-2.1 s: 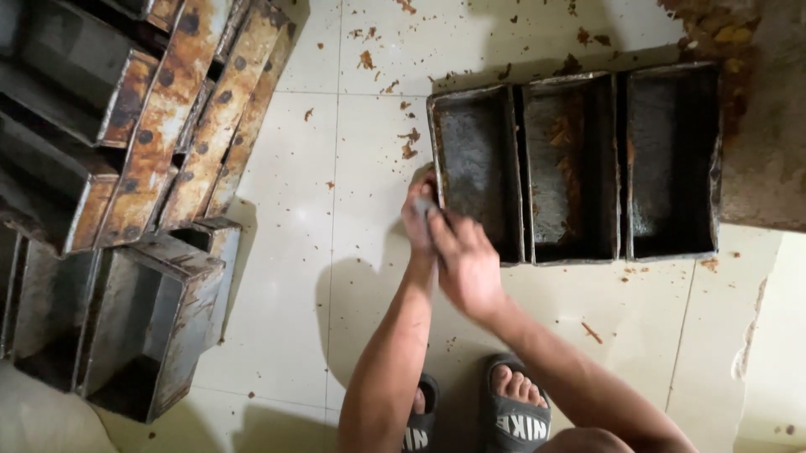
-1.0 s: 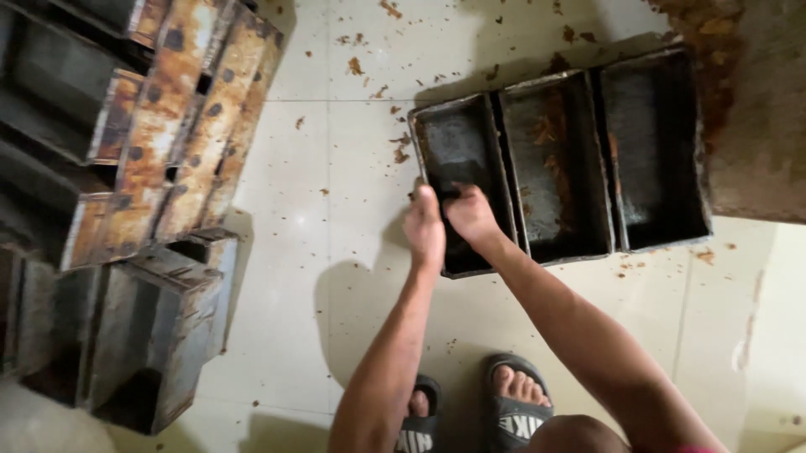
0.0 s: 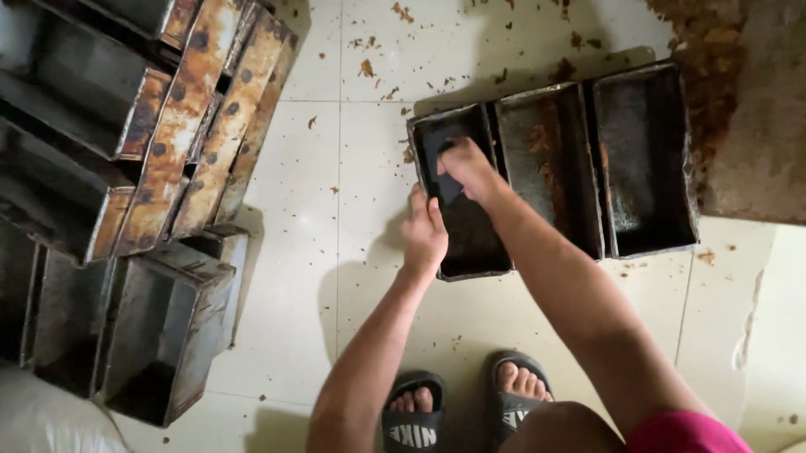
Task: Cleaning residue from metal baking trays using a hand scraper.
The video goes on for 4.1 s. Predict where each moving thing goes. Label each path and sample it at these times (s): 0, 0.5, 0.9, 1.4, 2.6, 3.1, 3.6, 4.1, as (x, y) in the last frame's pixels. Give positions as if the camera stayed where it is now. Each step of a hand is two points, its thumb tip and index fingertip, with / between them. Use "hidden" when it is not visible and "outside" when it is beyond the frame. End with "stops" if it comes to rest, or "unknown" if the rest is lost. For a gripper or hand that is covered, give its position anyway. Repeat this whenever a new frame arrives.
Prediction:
dark three-compartment metal loaf pan: (552, 174) (550, 173) (547, 177) (543, 184) (539, 176) (541, 187) (542, 170) (531, 170)
dark flat hand scraper: (446, 166) (445, 191) (453, 193) (448, 166) (448, 189) (449, 197) (448, 205) (455, 173)
left hand: (441, 206)/(428, 189) (427, 194)/(423, 186) (419, 189)/(415, 172) (422, 194)/(417, 175) (420, 188)/(418, 177) (419, 190)/(420, 180) (421, 182)/(417, 178) (415, 180)/(413, 171)
right hand: (442, 170)/(441, 169) (443, 201)/(439, 188) (439, 197)/(439, 203) (463, 161)/(453, 135) (458, 193)/(464, 178) (461, 210)/(458, 188) (441, 213)/(446, 189) (461, 172)/(467, 163)

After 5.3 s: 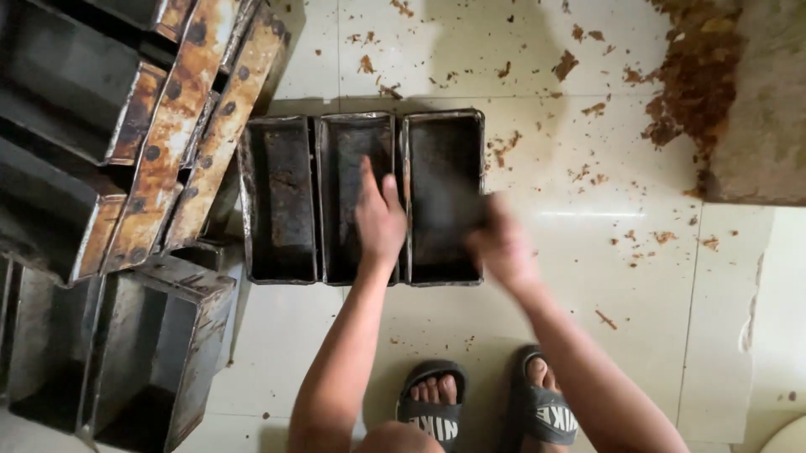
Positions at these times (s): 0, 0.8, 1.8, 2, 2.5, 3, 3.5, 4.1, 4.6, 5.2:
dark three-compartment metal loaf pan: (360, 199) (391, 188) (389, 187) (388, 186) (383, 181) (380, 184) (382, 189) (387, 187) stops
dark flat hand scraper: (456, 214) (466, 213) (446, 154) (438, 182) (465, 152) (495, 121) (473, 162) (467, 111) (481, 160) (517, 108)
left hand: (391, 181)/(367, 157) (408, 169)/(407, 164) (442, 268)/(421, 246) (442, 264)/(419, 240) (438, 258)/(418, 230) (446, 238)/(408, 191) (436, 185)/(408, 147) (439, 195)/(418, 156) stops
right hand: (485, 231)/(484, 204) (469, 237)/(460, 186) (462, 177)/(447, 148) (461, 204)/(427, 173) (434, 225)/(436, 201) (493, 142)/(493, 141) (459, 171)/(475, 171) (463, 111)/(469, 109) (470, 164)/(476, 163) (504, 123)/(503, 125)

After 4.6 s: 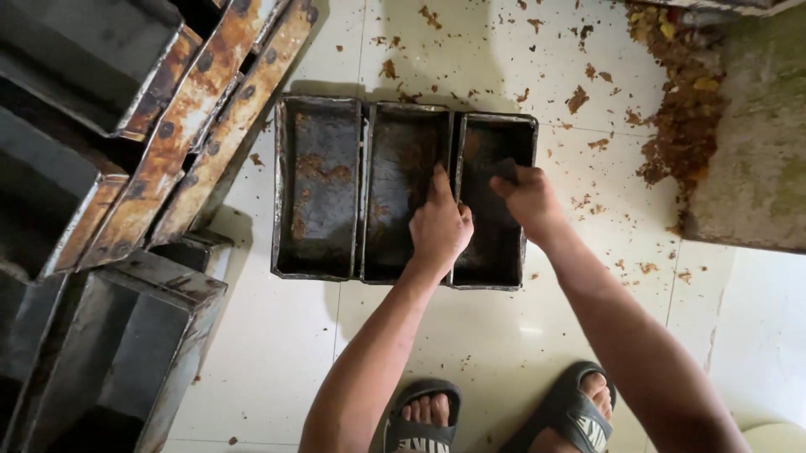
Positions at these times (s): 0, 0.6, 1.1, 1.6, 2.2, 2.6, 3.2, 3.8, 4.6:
dark three-compartment metal loaf pan: (404, 193) (405, 191) (403, 198) (397, 201) (408, 238) (405, 240) (398, 245) (413, 244) (411, 244)
dark flat hand scraper: (496, 179) (539, 132) (533, 138) (504, 167) (472, 183) (470, 191) (463, 203) (464, 168) (468, 180)
left hand: (458, 209)/(437, 165) (458, 207)/(437, 168) (456, 210)/(436, 171) (453, 209)/(430, 171) (438, 141)/(437, 110) (448, 141)/(438, 135) (449, 152)/(440, 146) (443, 220)/(422, 202) (442, 221)/(424, 201)
right hand: (486, 181)/(490, 181) (525, 145)/(522, 147) (517, 143)/(514, 150) (489, 167)/(489, 162) (471, 183)/(473, 186) (462, 197)/(459, 198) (465, 210)/(461, 218) (468, 171)/(465, 181) (480, 191)/(478, 194)

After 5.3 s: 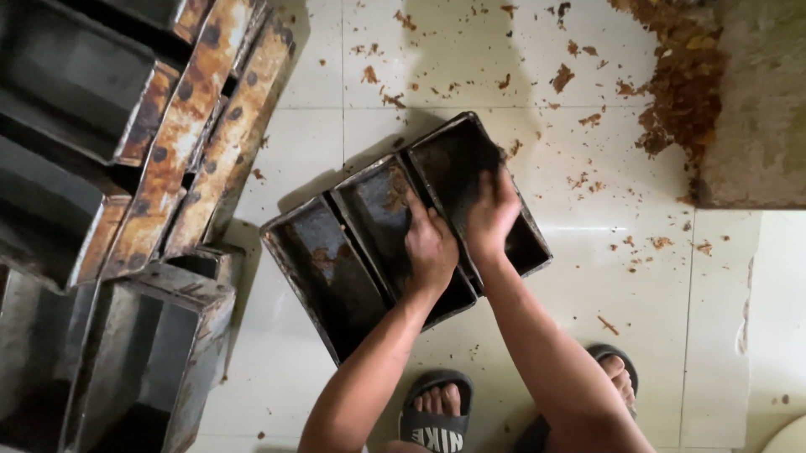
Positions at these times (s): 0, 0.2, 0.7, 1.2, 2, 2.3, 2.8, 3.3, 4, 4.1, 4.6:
dark three-compartment metal loaf pan: (405, 239) (405, 237) (406, 240) (406, 239) (405, 241) (404, 239) (368, 211) (369, 206) stops
dark flat hand scraper: (476, 170) (459, 167) (471, 173) (462, 168) (470, 163) (441, 175) (467, 207) (433, 229) (423, 194) (422, 185) (428, 211)
left hand: (432, 214)/(407, 192) (433, 215)/(411, 190) (437, 217)/(418, 190) (435, 218)/(415, 193) (431, 216)/(410, 191) (430, 216)/(410, 188) (401, 190)/(389, 164) (399, 179)/(388, 162) (404, 181)/(393, 164) (401, 180)/(391, 165) (398, 187)/(387, 169)
right hand: (477, 174)/(476, 166) (446, 186)/(447, 179) (484, 176)/(490, 153) (480, 172)/(488, 146) (471, 181)/(467, 150) (442, 183)/(432, 167) (465, 218)/(475, 188) (428, 246)/(428, 213) (421, 194)/(418, 181) (415, 184)/(410, 172) (427, 221)/(426, 200)

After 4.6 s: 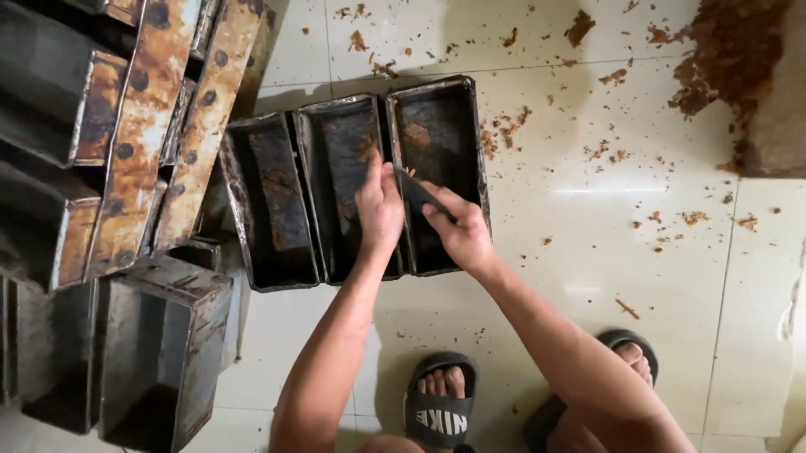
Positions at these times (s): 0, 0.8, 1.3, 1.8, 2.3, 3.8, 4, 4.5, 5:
dark three-compartment metal loaf pan: (356, 186) (353, 193) (356, 193) (392, 184) (425, 145) (407, 164) (405, 166) stops
dark flat hand scraper: (417, 194) (404, 148) (414, 166) (471, 170) (494, 85) (479, 122) (475, 130) (476, 137) (472, 143)
left hand: (388, 166)/(377, 147) (388, 174)/(377, 148) (401, 182)/(375, 149) (437, 161)/(425, 134) (474, 94)/(446, 83) (451, 122)/(437, 102) (445, 129)/(433, 109) stops
right hand: (416, 205)/(415, 182) (410, 170)/(401, 146) (423, 199)/(407, 181) (468, 181)/(473, 153) (491, 92)/(491, 59) (471, 133)/(473, 107) (476, 146)/(468, 120) stops

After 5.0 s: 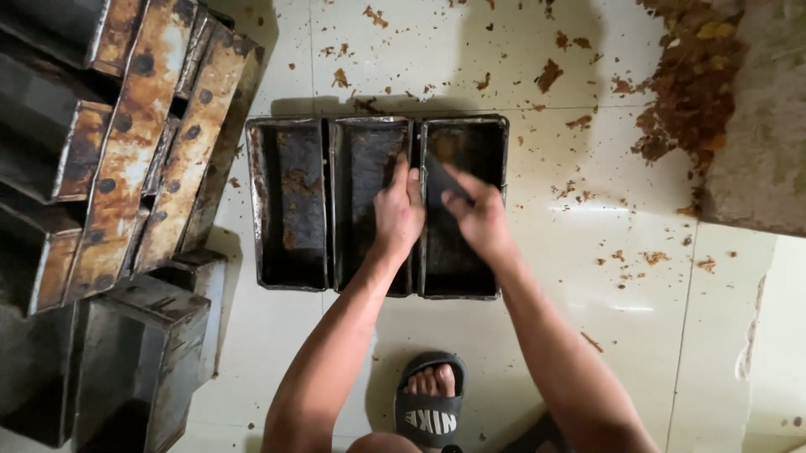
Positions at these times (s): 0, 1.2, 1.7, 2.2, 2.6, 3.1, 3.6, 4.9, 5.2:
dark three-compartment metal loaf pan: (375, 205) (373, 196) (375, 199) (379, 199) (374, 193) (368, 178) (373, 183) stops
dark flat hand scraper: (442, 182) (466, 186) (448, 188) (437, 149) (436, 135) (434, 220) (471, 257) (429, 216) (448, 206)
left hand: (414, 172)/(406, 151) (408, 162)/(405, 145) (407, 162)/(406, 149) (411, 166)/(409, 150) (406, 158)/(408, 141) (362, 159)/(407, 151) (346, 165)/(413, 155) (375, 162)/(422, 161) (374, 158)/(408, 156)
right hand: (441, 186)/(438, 160) (470, 189)/(483, 163) (443, 200)/(444, 176) (441, 156)/(451, 131) (440, 149)/(443, 121) (428, 243)/(399, 223) (426, 267)/(414, 255) (436, 240)/(432, 196) (461, 221)/(467, 180)

